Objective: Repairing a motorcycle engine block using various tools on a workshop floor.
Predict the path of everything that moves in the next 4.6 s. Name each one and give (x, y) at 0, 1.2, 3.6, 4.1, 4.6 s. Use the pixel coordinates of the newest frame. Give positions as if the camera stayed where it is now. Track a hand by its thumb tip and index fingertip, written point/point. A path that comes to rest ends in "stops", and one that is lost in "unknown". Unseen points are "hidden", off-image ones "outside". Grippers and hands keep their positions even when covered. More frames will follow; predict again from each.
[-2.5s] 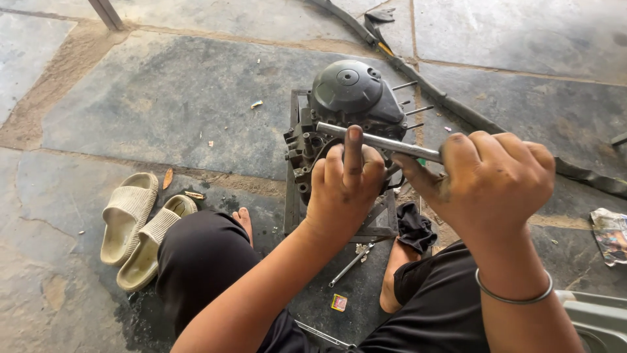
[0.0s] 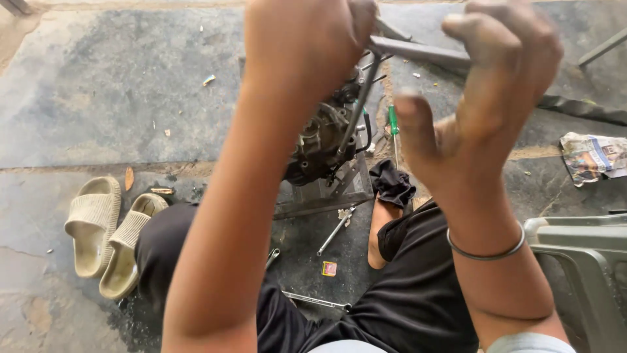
metal T-handle socket wrench: (378, 57) (364, 67) hidden (324, 85) (353, 47)
left hand: (369, 3)/(338, 34) (379, 75)/(311, 83) (403, 104)/(394, 117) (328, 32)/(286, 66) (349, 60)/(326, 69)
right hand: (412, 97)/(438, 43) outside/(398, 19) unknown

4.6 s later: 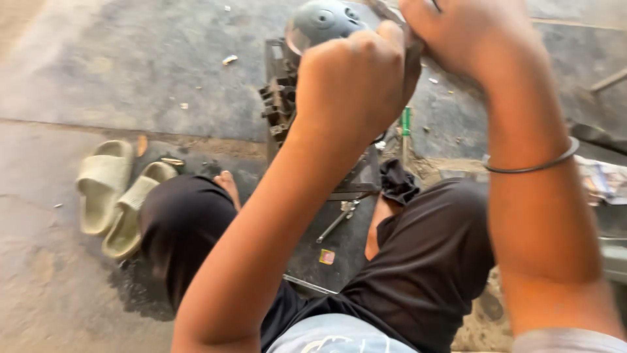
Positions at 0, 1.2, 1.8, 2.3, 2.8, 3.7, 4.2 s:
metal T-handle socket wrench: (404, 34) (383, 70) (386, 46) (381, 83) (357, 55) (392, 44) (418, 81)
left hand: (402, 44)/(378, 50) (370, 86)/(345, 46) (378, 111)/(379, 106) (381, 110)/(374, 106) (358, 6)/(325, 18) (356, 59)/(347, 69) (430, 222)/(452, 153)
right hand: (409, 12)/(425, 16) (366, 73)/(399, 56) (384, 43)/(409, 24) unknown

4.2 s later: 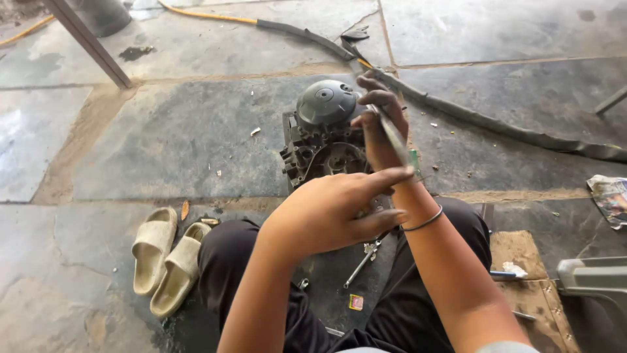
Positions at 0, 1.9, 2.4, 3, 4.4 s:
metal T-handle socket wrench: (384, 123) (379, 122) (371, 124) (377, 133) (420, 115)
left hand: (399, 221)/(408, 168) (378, 162)/(368, 154) (364, 155)/(359, 145) (364, 164)/(361, 159) (376, 169)/(367, 157)
right hand: (365, 110)/(364, 105) (404, 115)/(403, 129) (377, 114)/(383, 108) (379, 124)/(387, 102) (447, 93)/(412, 118)

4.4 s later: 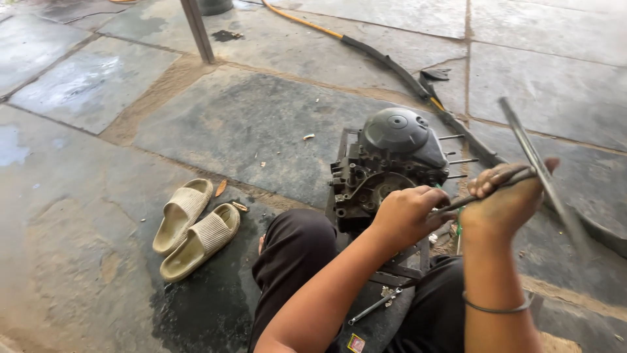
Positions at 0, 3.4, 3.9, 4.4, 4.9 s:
metal T-handle socket wrench: (519, 176) hidden hidden hidden (479, 143)
left hand: (449, 216)/(443, 201) (466, 208)/(452, 201) (468, 216)/(461, 202) (462, 201)/(460, 194) (436, 198)/(437, 168)

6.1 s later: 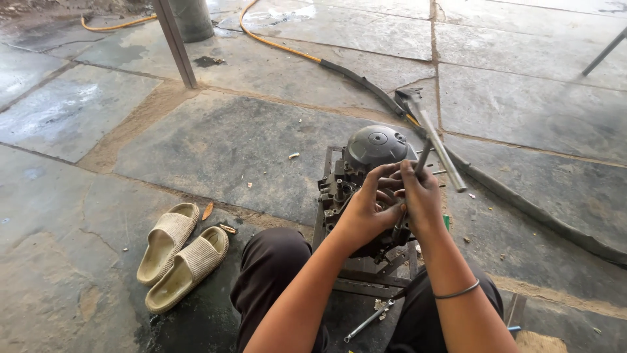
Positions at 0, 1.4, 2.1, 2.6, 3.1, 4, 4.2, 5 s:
metal T-handle socket wrench: (425, 154) (410, 159) (425, 167) (424, 169) (437, 173) stops
left hand: (404, 207)/(392, 167) (410, 216)/(388, 164) (411, 213)/(391, 166) (408, 213)/(388, 166) (412, 214)/(404, 177) (415, 212)/(404, 172) stops
right hand: (405, 163)/(397, 169) (391, 180)/(393, 180) (393, 186)/(404, 189) (397, 186)/(397, 193) (405, 186)/(403, 194) (405, 188)/(407, 191) stops

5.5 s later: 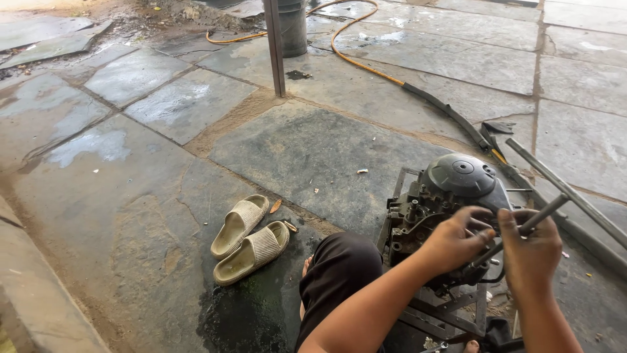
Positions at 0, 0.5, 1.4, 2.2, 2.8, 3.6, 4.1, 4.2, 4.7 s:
metal T-handle socket wrench: (547, 211) (537, 210) (515, 211) (483, 178) (524, 194) (521, 188) (482, 185) (480, 185) (519, 212)
left hand: (495, 237)/(488, 212) (495, 251)/(496, 245) (497, 234)/(496, 221) (473, 227)/(469, 218) (493, 236)/(494, 218) (494, 245)/(496, 226) (472, 229)/(467, 221) (474, 231)/(469, 221) (491, 248)/(490, 236)
right hand: (499, 214)/(511, 225) (501, 219)/(507, 226) (508, 217)/(505, 221) (474, 219)/(480, 220) (503, 227)/(506, 229) (498, 226)/(506, 228) (475, 223)/(481, 225) (478, 222)/(484, 225) (493, 217)/(496, 219)

